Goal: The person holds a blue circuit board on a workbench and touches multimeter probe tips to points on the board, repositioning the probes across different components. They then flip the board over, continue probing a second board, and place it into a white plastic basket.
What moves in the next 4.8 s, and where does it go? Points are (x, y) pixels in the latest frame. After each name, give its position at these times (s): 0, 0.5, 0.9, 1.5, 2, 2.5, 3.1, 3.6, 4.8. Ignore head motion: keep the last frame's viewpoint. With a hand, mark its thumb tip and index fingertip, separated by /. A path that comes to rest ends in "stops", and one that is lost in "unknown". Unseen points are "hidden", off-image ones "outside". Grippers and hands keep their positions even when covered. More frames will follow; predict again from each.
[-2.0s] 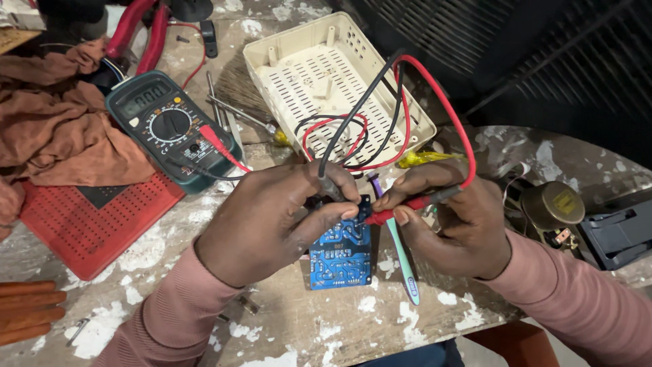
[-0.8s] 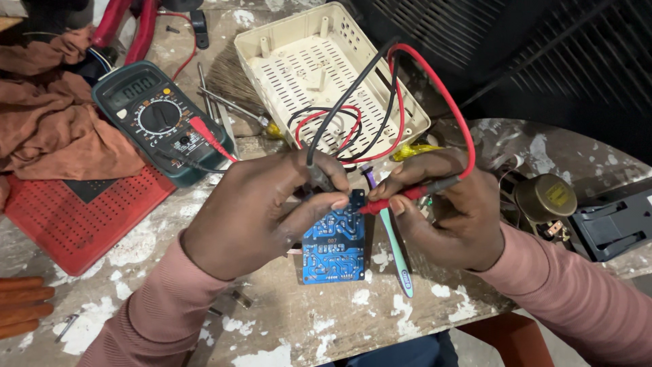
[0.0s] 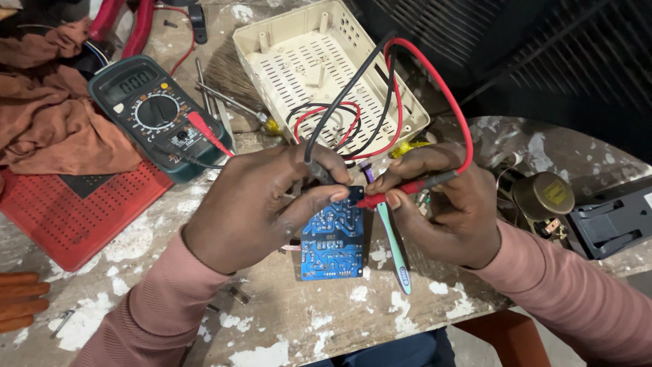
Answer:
black multimeter probe: (320, 174) (318, 177) (330, 190) (333, 190) (333, 189) (333, 190) (333, 189) (334, 190) (341, 204)
red multimeter probe: (401, 191) (407, 191) (407, 193) (404, 199) (402, 199) (399, 207) (398, 207) (400, 207) (399, 213)
left hand: (343, 197)/(341, 174) (345, 209)/(341, 185) (346, 224)/(346, 195) (350, 220)/(348, 196) (352, 223)/(348, 196) (353, 223)/(349, 196) (352, 223)/(350, 196) (350, 224)/(349, 196) (357, 241)/(354, 212)
right hand: (390, 188)/(404, 163) (395, 192)/(407, 165) (397, 194)/(404, 163) (393, 199)/(396, 171) (388, 199)/(393, 170) (386, 206)/(388, 179) (388, 207)/(388, 180) (388, 208)/(388, 180) (386, 218)/(382, 186)

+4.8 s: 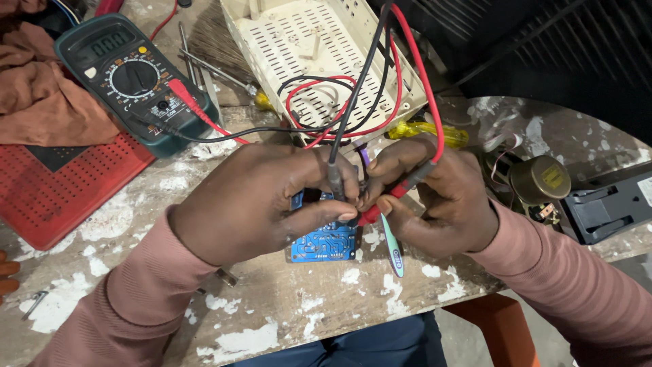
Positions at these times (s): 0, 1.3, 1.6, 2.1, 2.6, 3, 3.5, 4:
red multimeter probe: (395, 194) (385, 204) (384, 207) (383, 213) (384, 214) stops
left hand: (352, 221)/(348, 191) (346, 226)/(340, 199) (343, 224)/(341, 194) (343, 223)/(341, 201) (342, 225)/(339, 200) stops
right hand: (381, 199)/(379, 164) (373, 214)/(375, 177) (376, 218)/(375, 183) (373, 223)/(374, 186) (375, 223)/(376, 189) (371, 227)/(374, 193) (371, 228)/(374, 196) (374, 229)/(376, 199)

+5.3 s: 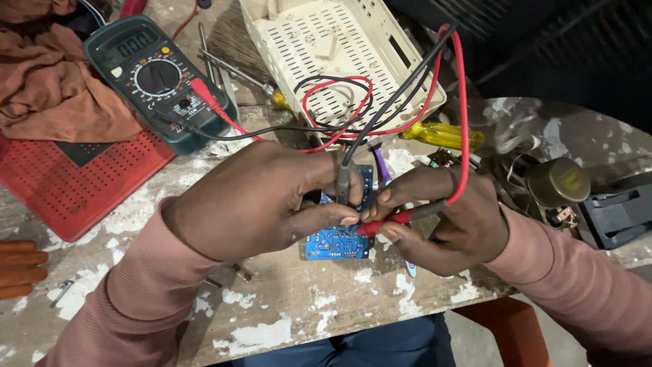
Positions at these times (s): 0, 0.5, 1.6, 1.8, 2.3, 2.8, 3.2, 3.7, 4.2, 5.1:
left hand: (352, 224)/(355, 196) (354, 226)/(360, 199) (353, 225)/(351, 195) (351, 224)/(348, 196) (351, 225)/(351, 195) (355, 223)/(347, 194) (354, 224)/(344, 197) (352, 224)/(333, 194) (352, 222)/(343, 194) (350, 219)/(327, 190)
right hand: (387, 231)/(395, 196) (384, 233)/(396, 195) (384, 233)/(392, 201) (383, 234)/(391, 200) (376, 238)/(383, 205) (376, 232)/(380, 199) (377, 230)/(384, 201) (375, 232)/(384, 200) (374, 240)/(384, 200) (373, 243)/(383, 203)

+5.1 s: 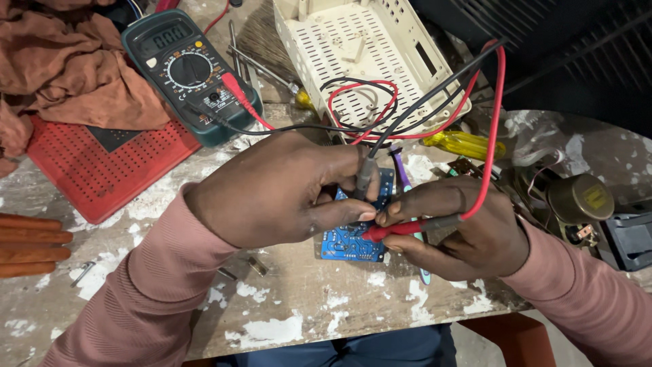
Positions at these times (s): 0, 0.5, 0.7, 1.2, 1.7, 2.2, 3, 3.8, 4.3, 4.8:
left hand: (369, 222)/(347, 192) (367, 222)/(346, 192) (367, 222)/(342, 192) (370, 215)/(366, 183) (368, 213)/(368, 181) (365, 213)/(365, 179) (367, 214)/(367, 181) (365, 213)/(363, 180) (366, 212)/(366, 182) (365, 215)/(365, 185)
right hand: (387, 248)/(402, 208) (387, 248)/(402, 207) (389, 246)/(401, 208) (396, 230)/(408, 198) (390, 230)/(405, 196) stops

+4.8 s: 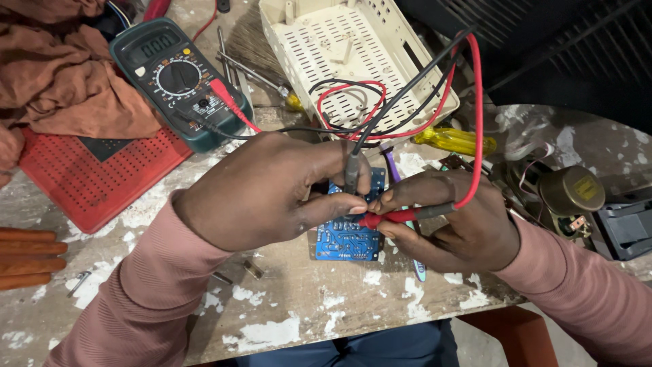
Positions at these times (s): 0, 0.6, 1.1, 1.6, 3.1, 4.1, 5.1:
blue and black circuit board: (349, 221) (349, 221) (349, 221) (349, 221) (349, 221) (362, 213) (424, 162)
black multimeter probe: (351, 174) (335, 169) (333, 169) (335, 171) (298, 92) (303, 98) (330, 101)
red multimeter probe: (403, 216) (389, 237) (387, 237) (386, 239) (450, 168) (413, 201) (411, 213)
left hand: (359, 216)/(359, 186) (345, 209)/(341, 187) (338, 209)/(346, 182) (339, 213)/(338, 188) (322, 108)/(312, 95) (323, 114)/(318, 103) (353, 192)/(353, 101)
right hand: (382, 232)/(393, 196) (378, 252)/(380, 233) (376, 253)/(375, 233) (377, 257)/(373, 235) (419, 178)/(434, 163) (377, 273)/(381, 157) (477, 179)/(404, 146)

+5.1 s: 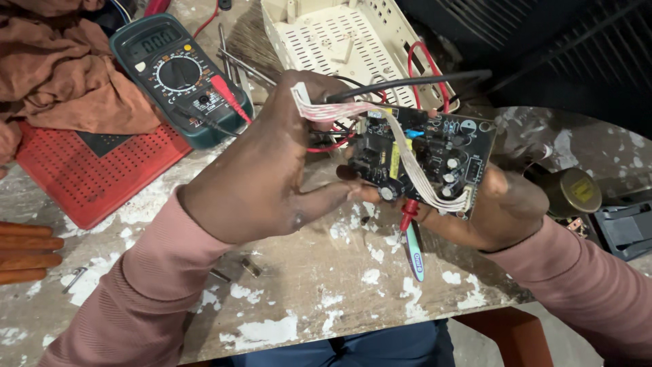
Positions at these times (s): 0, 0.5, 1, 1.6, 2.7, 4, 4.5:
blue and black circuit board: (423, 160) (415, 162) (400, 200) (394, 209) (372, 210) (360, 199) (360, 199)
black multimeter probe: (328, 100) (327, 132) (368, 186) (369, 192) (312, 114) (196, 40) (220, 45)
red multimeter probe: (410, 212) (399, 219) (442, 154) (442, 152) (434, 166) (456, 182) (521, 148)
left hand: (351, 192)/(351, 100) (362, 191)/(335, 123) (349, 210)/(355, 157) (331, 190)/(362, 160) (335, 159)/(332, 109) (220, 45)/outside (213, 31)/outside
right hand: (474, 178)/(402, 146) (472, 178)/(396, 161) (447, 189)/(424, 150) (412, 178)/(431, 169) (394, 194)/(431, 176) (413, 179)/(433, 168) (596, 89)/(525, 142)

